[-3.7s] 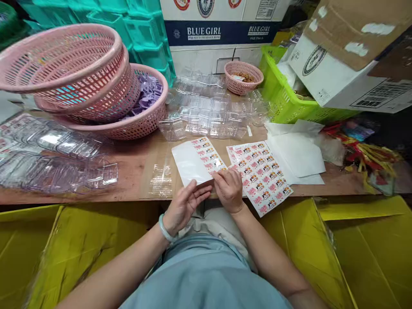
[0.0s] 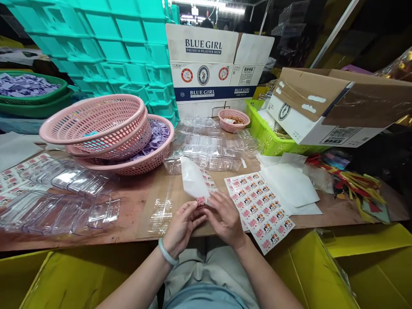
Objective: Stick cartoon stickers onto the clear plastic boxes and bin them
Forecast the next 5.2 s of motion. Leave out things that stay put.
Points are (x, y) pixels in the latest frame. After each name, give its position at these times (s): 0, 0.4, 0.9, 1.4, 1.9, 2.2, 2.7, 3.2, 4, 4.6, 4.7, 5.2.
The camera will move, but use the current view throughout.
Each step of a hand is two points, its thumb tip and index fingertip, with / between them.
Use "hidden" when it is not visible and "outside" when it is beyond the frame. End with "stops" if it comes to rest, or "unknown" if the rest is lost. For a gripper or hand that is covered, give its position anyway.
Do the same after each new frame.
partly used white sticker sheet: (197, 180) (173, 182) (206, 203) (220, 199) (246, 197) (251, 196) stops
cartoon sticker: (202, 201) (194, 212) (197, 222) (183, 211) (226, 194) (215, 193) (206, 185) (199, 175) (210, 190) (204, 199) (199, 210) (194, 216)
clear plastic box: (174, 164) (174, 164) (174, 164) (174, 164) (174, 164) (174, 164) (175, 164) (166, 175) (193, 212) (195, 212) (194, 215) (193, 219)
left hand: (199, 203)/(199, 203) (185, 217)/(187, 212) (187, 221)/(188, 223) (174, 212)/(173, 214) (220, 198)/(221, 198) (210, 197)/(212, 195) (176, 171)/(164, 161) (166, 173)/(159, 168) (192, 209)/(196, 204) (192, 231)/(196, 204) (191, 233)/(196, 204) (190, 235)/(197, 203)
right hand: (211, 209)/(208, 196) (208, 206)/(200, 189) (220, 193)/(213, 191) (231, 194)/(227, 190) (238, 193)/(237, 183) (216, 193)/(217, 194) (210, 183)/(209, 184) (200, 178)/(201, 173) (212, 190)/(214, 189) (203, 200)/(207, 202) (200, 208)/(203, 211) (193, 214)/(200, 218)

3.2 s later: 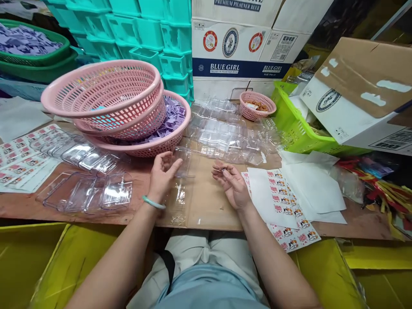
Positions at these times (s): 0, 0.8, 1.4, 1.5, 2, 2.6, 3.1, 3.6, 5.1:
cartoon sticker: (220, 168) (238, 187) (231, 195) (225, 207) (221, 213) stops
clear plastic box: (183, 163) (211, 208) (215, 208) (214, 211) (213, 214) (213, 214) (212, 213) (213, 212) (216, 211)
left hand: (184, 161)/(175, 154) (211, 205)/(214, 198) (210, 228)/(215, 199) (209, 230)/(215, 199) (208, 232)/(215, 198) (208, 233)/(216, 199) (207, 233)/(215, 199) (214, 217)/(216, 202) (215, 220)/(216, 205)
right hand: (223, 172)/(223, 166) (238, 189)/(239, 187) (227, 199)/(229, 200) (222, 207)/(224, 209) (214, 212)/(220, 216) (213, 211)/(218, 215) (211, 212)/(217, 215) (215, 212)/(217, 216) (229, 208)/(226, 204)

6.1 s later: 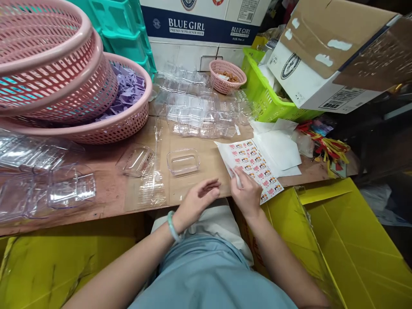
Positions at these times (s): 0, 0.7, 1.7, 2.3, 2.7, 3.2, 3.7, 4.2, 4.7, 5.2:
partly used white sticker sheet: (233, 160) (213, 165) (214, 169) (213, 169) (211, 168) (218, 168) (218, 164) stops
cartoon sticker: hidden hidden (231, 180) (231, 180) (231, 182) (253, 179) (231, 181) (206, 183) (221, 156) (202, 156)
clear plastic box: (183, 161) (183, 161) (183, 161) (183, 161) (183, 161) (183, 161) (183, 161) (183, 161) (181, 161) (186, 183)
left hand: (216, 189)/(219, 187) (220, 182)/(218, 171) (225, 183)/(225, 178) (224, 185)/(224, 178) (224, 186)/(223, 178) (224, 184)/(221, 172) (213, 191)/(218, 199) (201, 187)/(203, 194) (195, 165)/(196, 144) (178, 186)/(171, 167)
right hand: (233, 179)/(231, 168) (225, 193)/(225, 178) (228, 185)/(225, 180) (231, 182)/(227, 179) (229, 188)/(226, 185) (265, 172)/(263, 173) (220, 194)/(216, 188) (211, 177)/(207, 171) (225, 157)/(224, 157) (203, 160)/(204, 159)

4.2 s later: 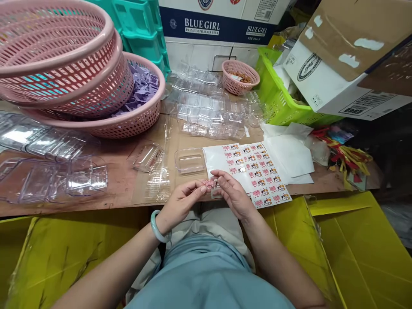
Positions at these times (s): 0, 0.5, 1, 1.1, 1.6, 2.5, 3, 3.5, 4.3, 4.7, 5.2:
cartoon sticker: (212, 184) (230, 158) (210, 157) (210, 158) (195, 180) (185, 185) (184, 184) (188, 184) (195, 184) (188, 191) hidden
clear plastic box: (191, 160) (189, 160) (191, 182) (191, 183) (190, 185) (185, 185) (185, 185) (185, 184) (194, 183) (188, 188) (150, 148)
left hand: (207, 188)/(209, 195) (202, 165)/(205, 144) (184, 184)/(179, 165) (184, 186)/(183, 167) (179, 177)/(184, 166) (177, 174)/(184, 166) (177, 174)/(184, 166) (184, 181)/(185, 168) (187, 183)/(184, 168) (178, 191)/(175, 173) (149, 160)/(137, 144)
right hand: (218, 178)/(214, 171) (233, 159)/(232, 159) (211, 160)/(211, 159) (211, 162)/(212, 163) (195, 179)/(199, 184) (181, 182)/(191, 190) (181, 182)/(190, 189) (186, 184)/(192, 188) (214, 179)/(217, 166) (195, 184)/(197, 170) (161, 146)/(159, 133)

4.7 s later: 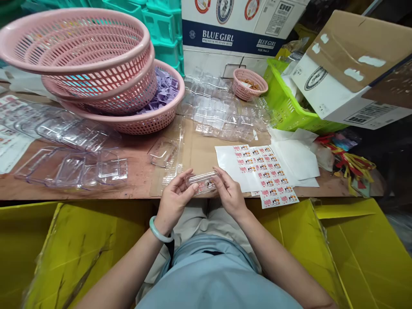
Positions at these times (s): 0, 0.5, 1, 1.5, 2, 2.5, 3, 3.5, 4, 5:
partly used white sticker sheet: (236, 167) (236, 167) (236, 167) (231, 167) (216, 173) (214, 174) (219, 175) (258, 170) (254, 167) (254, 167)
cartoon sticker: hidden hidden hidden hidden hidden hidden (241, 173) (289, 168) (266, 160) (224, 145)
clear plastic box: (203, 183) (169, 145) (150, 141) stops
clear plastic box: hidden hidden hidden hidden hidden hidden hidden hidden (214, 119) (202, 132)
left hand: (198, 183)/(192, 169) (170, 155)/(161, 139) (191, 160)/(184, 149) (215, 175)/(213, 174) (208, 178)/(213, 174) (211, 180)/(217, 176) (209, 183)/(214, 180) (248, 175)/(252, 171) (230, 159)/(229, 162) (206, 145)/(202, 134)
right hand: (212, 178)/(212, 167) (180, 143)/(178, 132) (223, 199)/(220, 177) (221, 194)/(214, 179) (228, 193)/(225, 175) (223, 182)/(222, 170) (243, 171)/(237, 170) (302, 168)/(295, 161) (227, 171)/(233, 154) (228, 152)/(225, 147)

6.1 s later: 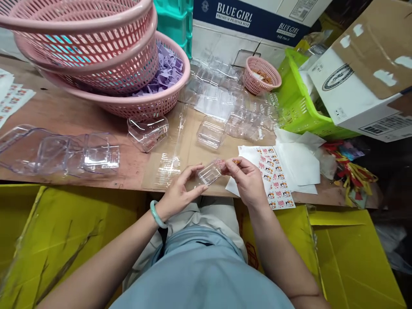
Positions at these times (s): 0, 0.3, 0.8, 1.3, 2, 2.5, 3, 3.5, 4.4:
cartoon sticker: (228, 164) (220, 176) (215, 177) (215, 177) (214, 176) (211, 175) (217, 173) (213, 178) (167, 156)
clear plastic box: (211, 173) (213, 177) (211, 177) (212, 177) (212, 176) (210, 173) (215, 173) (211, 174) (164, 152)
left hand: (205, 186)/(205, 166) (206, 190)/(210, 166) (206, 189)/(211, 165) (206, 188)/(211, 165) (205, 188)/(212, 165) (212, 174)/(210, 166) (214, 175)/(211, 168) (208, 180)/(207, 170) (223, 177)/(225, 177)
right hand: (230, 161)/(228, 165) (225, 171)/(224, 176) (219, 173)/(220, 178) (218, 173)/(220, 178) (219, 172)/(219, 178) (218, 170)/(217, 175) (232, 169)/(234, 172) (221, 170)/(220, 162) (258, 202)/(250, 186)

